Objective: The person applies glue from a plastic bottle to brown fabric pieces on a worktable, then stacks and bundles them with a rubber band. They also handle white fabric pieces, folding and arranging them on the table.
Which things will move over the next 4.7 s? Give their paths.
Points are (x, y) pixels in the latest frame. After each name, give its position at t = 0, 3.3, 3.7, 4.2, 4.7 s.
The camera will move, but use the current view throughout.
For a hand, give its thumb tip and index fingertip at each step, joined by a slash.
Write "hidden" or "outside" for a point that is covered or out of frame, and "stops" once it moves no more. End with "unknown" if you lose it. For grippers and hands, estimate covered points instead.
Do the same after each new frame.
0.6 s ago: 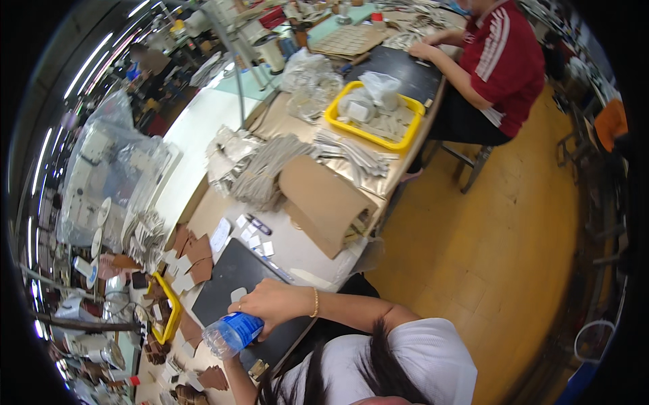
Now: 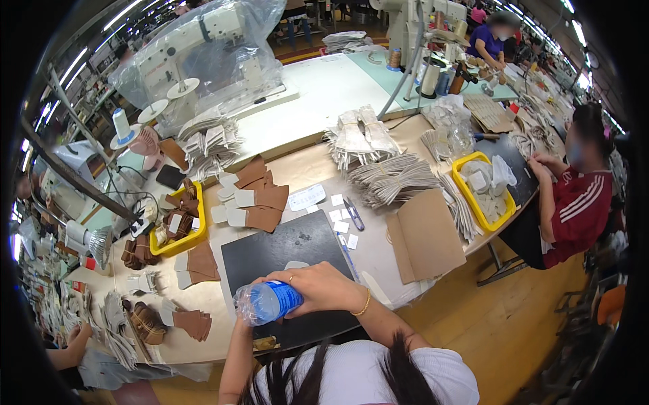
clear plastic glue bottle with blue label: (269, 302) (266, 310) (264, 309) (285, 301) (312, 268)
brown fabric piece with grey tip: (296, 267) (296, 267) (296, 267) (296, 267) (297, 288)
left hand: (285, 304)/(273, 281) (275, 285)/(279, 279) (275, 283)/(281, 280) (280, 285)/(285, 282) (294, 281)/(291, 274)
right hand: (290, 316)/(271, 277) (290, 321)/(260, 283) (288, 322)/(266, 285) (302, 315)/(284, 277) (309, 300)/(305, 260)

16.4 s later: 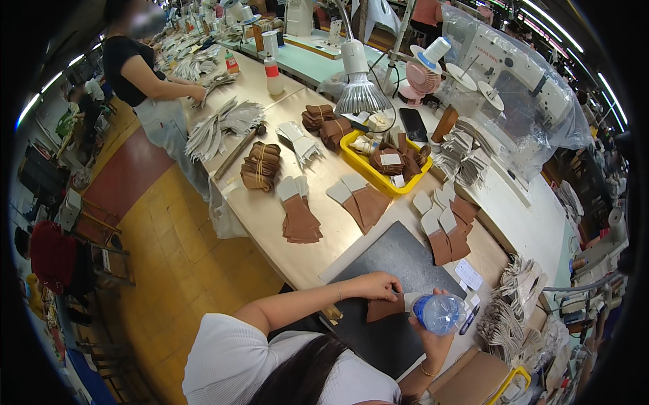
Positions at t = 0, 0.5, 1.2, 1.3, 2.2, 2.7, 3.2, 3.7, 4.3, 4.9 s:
clear plastic glue bottle with blue label: (439, 310) (440, 309) (460, 305) (460, 305) (454, 302) (451, 300) (442, 312) (440, 313) (435, 319) (436, 320)
left hand: (395, 301)/(396, 293) (393, 300)/(395, 290) (247, 359)/(445, 357) (241, 365)/(430, 368) (229, 373)/(294, 380) (215, 371)/(257, 368) (215, 376)/(242, 394) (400, 293)/(412, 281) (383, 297)/(384, 276) (381, 299)/(384, 280)

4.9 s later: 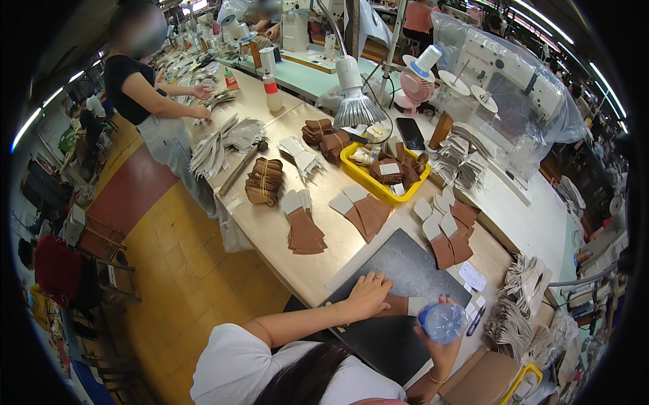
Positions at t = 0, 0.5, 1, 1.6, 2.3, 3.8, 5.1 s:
clear plastic glue bottle with blue label: (442, 322) (443, 323) (443, 321) (442, 321) (433, 320) (463, 309) (482, 307)
left hand: (387, 306)/(389, 286) (386, 305)/(387, 293) (388, 306)/(390, 292) (389, 309)/(392, 300) (384, 307)/(390, 300) (390, 305)/(394, 293) (388, 305)/(394, 295)

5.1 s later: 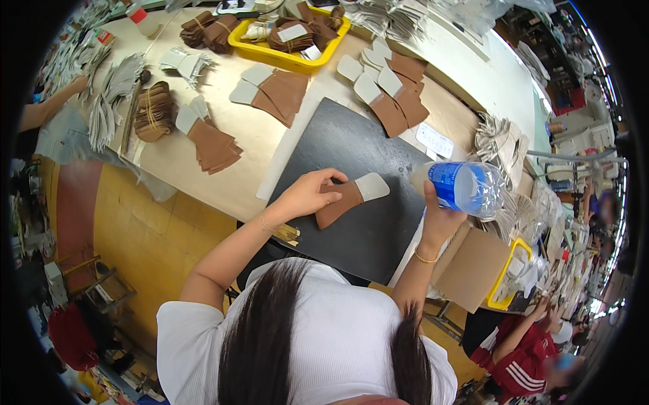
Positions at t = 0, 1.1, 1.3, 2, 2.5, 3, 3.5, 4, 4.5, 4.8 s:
clear plastic glue bottle with blue label: (458, 186) (467, 209) (478, 221) (447, 190) (446, 194) (442, 199) (446, 202) (445, 211) (402, 211) (413, 213)
brown fabric piece with grey tip: (350, 196) (398, 53) (399, 69) stops
brown fabric piece with grey tip: hidden hidden hidden (216, 139) (214, 135) (208, 133) (183, 127) (352, 205) (340, 217) (350, 212)
left hand: (340, 197)/(343, 182) (403, 69)/(380, 42) (418, 87)/(399, 77) (206, 132)/(193, 137) (203, 131)/(183, 123) (207, 133)/(203, 131) (182, 122)/(179, 118) (352, 197)/(351, 180) (352, 204)/(349, 194) (353, 204)/(349, 194)
right hand: (422, 179)/(447, 170) (438, 201)/(465, 189) (451, 210)/(477, 201) (410, 192)/(448, 167) (412, 198)/(446, 172) (407, 202)/(443, 176) (408, 206)/(445, 179) (402, 211)/(442, 183) (366, 217)/(394, 193) (377, 216)/(404, 195)

